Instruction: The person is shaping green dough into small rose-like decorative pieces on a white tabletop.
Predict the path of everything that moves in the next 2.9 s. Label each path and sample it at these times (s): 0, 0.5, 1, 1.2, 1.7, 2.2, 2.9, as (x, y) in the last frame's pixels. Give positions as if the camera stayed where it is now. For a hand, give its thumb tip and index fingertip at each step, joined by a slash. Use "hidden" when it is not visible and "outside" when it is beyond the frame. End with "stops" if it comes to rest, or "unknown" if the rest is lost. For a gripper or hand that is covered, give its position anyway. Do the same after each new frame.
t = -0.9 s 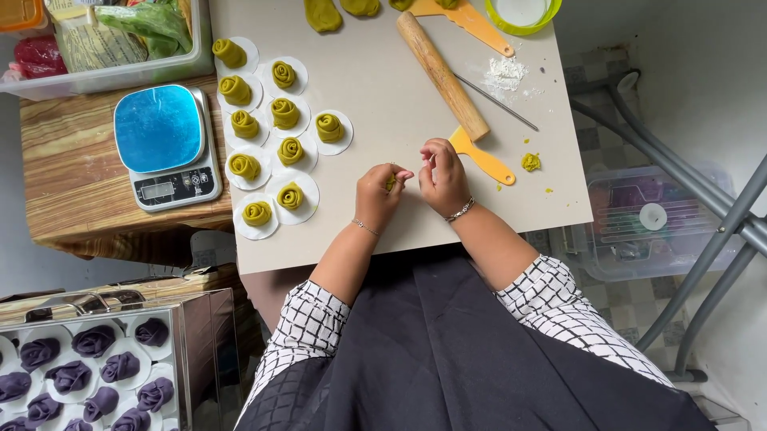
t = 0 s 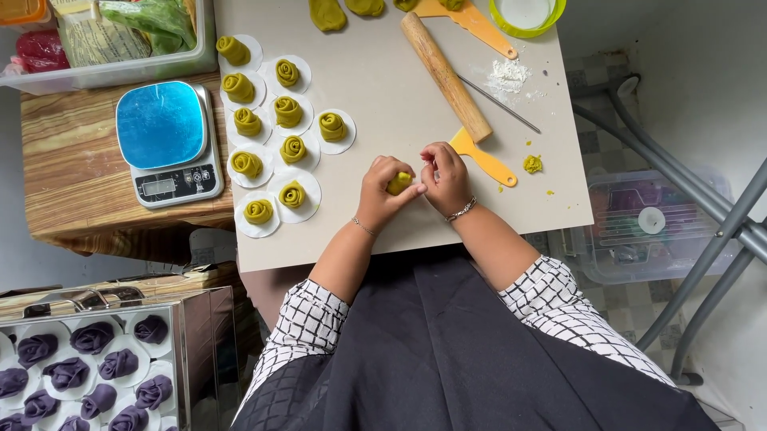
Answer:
green dough piece: (399, 182) (398, 183) (393, 170) (394, 161) (391, 189) (386, 182) (394, 195)
left hand: (426, 187)/(415, 175) (415, 176)/(409, 189) (414, 181)/(384, 135) (409, 173)/(384, 133) (417, 180)/(398, 196) (403, 173)/(405, 153) (416, 186)/(389, 199)

